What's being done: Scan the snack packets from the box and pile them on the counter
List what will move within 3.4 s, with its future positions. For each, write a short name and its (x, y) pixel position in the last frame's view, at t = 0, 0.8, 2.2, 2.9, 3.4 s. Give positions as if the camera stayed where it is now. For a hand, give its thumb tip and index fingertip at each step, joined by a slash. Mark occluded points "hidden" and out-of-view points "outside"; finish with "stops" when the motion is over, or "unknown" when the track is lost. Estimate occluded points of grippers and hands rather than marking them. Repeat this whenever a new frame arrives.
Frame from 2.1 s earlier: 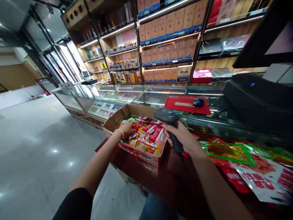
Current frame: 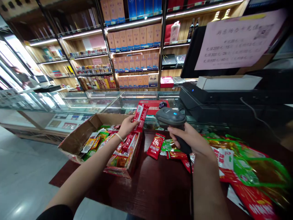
black handheld barcode scanner: (174, 123) (220, 119) (152, 124) (162, 121) (173, 118)
small red snack packet: (140, 116) (164, 142) stops
small red snack packet: hidden hidden hidden (124, 122) (133, 108)
left hand: (140, 121)/(140, 118) (165, 132)/(167, 130) (125, 139)/(120, 137) (120, 127)/(121, 124) (134, 114)/(132, 111)
right hand: (169, 127)/(173, 130) (212, 118)/(210, 121) (146, 127)/(151, 131) (156, 124)/(159, 125) (166, 123)/(171, 125)

